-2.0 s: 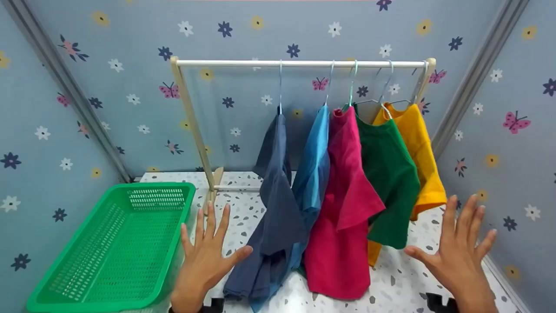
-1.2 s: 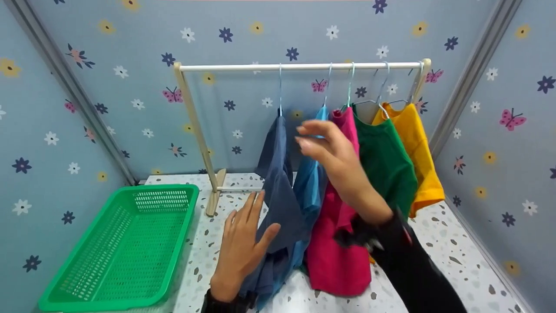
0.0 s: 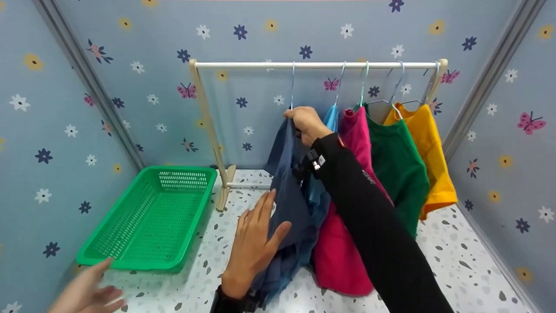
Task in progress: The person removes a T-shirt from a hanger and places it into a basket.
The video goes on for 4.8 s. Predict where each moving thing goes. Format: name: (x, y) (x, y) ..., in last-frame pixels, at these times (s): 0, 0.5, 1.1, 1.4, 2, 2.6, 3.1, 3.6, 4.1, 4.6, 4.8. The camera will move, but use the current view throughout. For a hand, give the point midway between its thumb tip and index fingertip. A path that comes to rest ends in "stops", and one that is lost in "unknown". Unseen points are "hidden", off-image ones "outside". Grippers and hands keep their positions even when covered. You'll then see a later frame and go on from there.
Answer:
navy blue T-shirt: (288, 200) (289, 198) (290, 197) (289, 198) (287, 213) (289, 215) (284, 193) (283, 201) (285, 206) (292, 214) (294, 224)
light blue wire hanger: (292, 107) (291, 103) (292, 101) (292, 108) (287, 120) (291, 121) (293, 135) (294, 140) (301, 152) (302, 166) (302, 175)
right hand: (278, 112) (278, 106) (280, 104) (279, 111) (275, 125) (280, 125) (284, 124) (285, 128) (290, 130) (292, 146) (291, 152)

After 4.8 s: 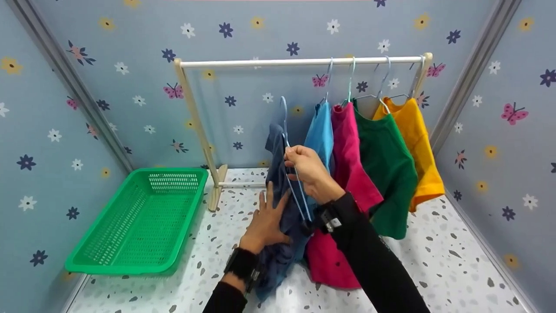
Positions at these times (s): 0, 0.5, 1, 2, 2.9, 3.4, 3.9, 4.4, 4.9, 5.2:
navy blue T-shirt: (287, 222) (282, 232) (277, 232) (277, 233) (275, 241) (276, 237) (275, 238) (274, 237) (273, 239) (263, 242)
light blue wire hanger: (292, 172) (294, 189) (295, 207) (307, 202) (262, 150) (274, 124) (273, 123) (274, 124) (279, 128) (283, 129)
left hand: (285, 211) (283, 208) (277, 213) (277, 211) (278, 219) (272, 215) (272, 216) (271, 216) (268, 215) (262, 214)
right hand: (280, 150) (279, 164) (283, 182) (297, 185) (249, 136) (259, 103) (260, 102) (262, 105) (266, 110) (271, 111)

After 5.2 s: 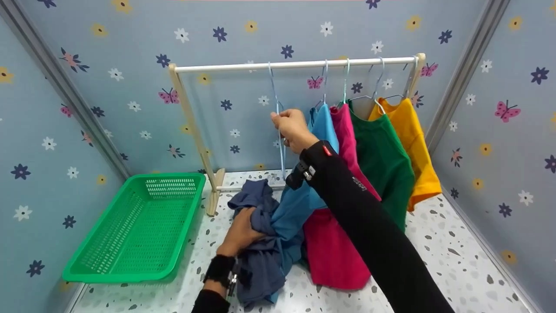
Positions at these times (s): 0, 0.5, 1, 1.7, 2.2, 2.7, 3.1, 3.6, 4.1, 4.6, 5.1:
navy blue T-shirt: (262, 245) (238, 244) (203, 212) (154, 210) (164, 229) (152, 231) (144, 234) (152, 243) stops
light blue T-shirt: (295, 207) (295, 207) (295, 207) (295, 207) (295, 207) (295, 207) (295, 207) (299, 199) (296, 201) (297, 197) (299, 189)
left hand: (261, 217) (224, 216) (184, 187) (140, 180) (163, 225) (166, 223) (173, 214) (204, 193) (235, 199) (255, 203) (262, 206)
right hand: (267, 114) (272, 113) (272, 112) (284, 93) (311, 78) (317, 84) (318, 81) (314, 98) (312, 102) (308, 92) (315, 89)

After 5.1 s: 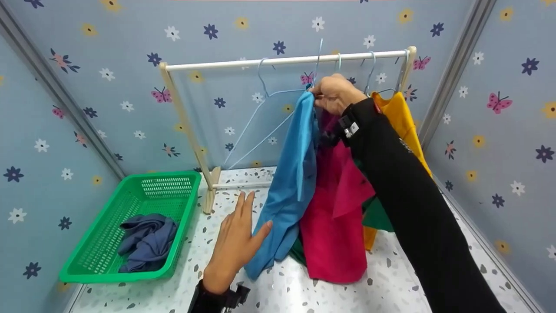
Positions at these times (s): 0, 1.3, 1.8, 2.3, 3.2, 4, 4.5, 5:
light blue T-shirt: (288, 184) (298, 176) (298, 179) (292, 195) (292, 199) (295, 203) (295, 208) (288, 211)
light blue wire hanger: (314, 85) (302, 121) (305, 128) (307, 140) (315, 159) (315, 173) (324, 189) (329, 201)
left hand: (256, 202) (295, 168) (300, 197) (299, 222) (287, 250) (272, 207) (274, 217) (270, 223)
right hand: (307, 85) (292, 130) (295, 127) (297, 119) (311, 125) (312, 133) (312, 153) (316, 168)

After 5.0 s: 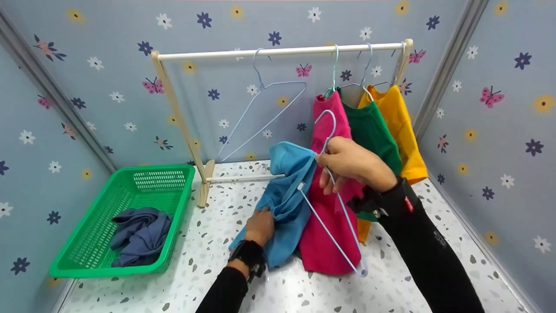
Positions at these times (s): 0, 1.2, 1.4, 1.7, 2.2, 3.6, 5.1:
light blue T-shirt: (283, 204) (277, 209) (273, 209) (275, 207) (269, 209) (157, 179) (126, 229)
pink T-shirt: (330, 204) (330, 204) (330, 204) (330, 204) (330, 204) (330, 204) (321, 189)
light blue wire hanger: (326, 193) (333, 155) (330, 136) (322, 112) (301, 101) (292, 111) (292, 111)
left hand: (265, 216) (265, 219) (265, 220) (265, 200) (287, 213) (140, 175) (152, 221)
right hand: (313, 160) (334, 120) (323, 106) (311, 87) (297, 71) (323, 80) (318, 86)

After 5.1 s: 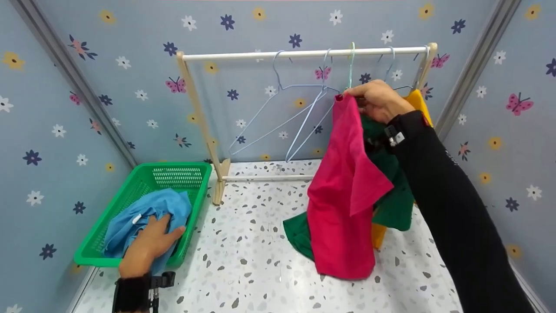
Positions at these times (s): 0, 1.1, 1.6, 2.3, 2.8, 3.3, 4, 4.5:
mint green wire hanger: (349, 90) (348, 97) (337, 110) (341, 114) (344, 127) (348, 137) (353, 150) (361, 171)
left hand: (171, 216) (244, 193) (310, 159) (328, 165) (330, 189) (329, 218) (316, 234) (305, 222)
right hand: (338, 89) (332, 99) (320, 116) (324, 119) (330, 114) (336, 110) (340, 111) (343, 122)

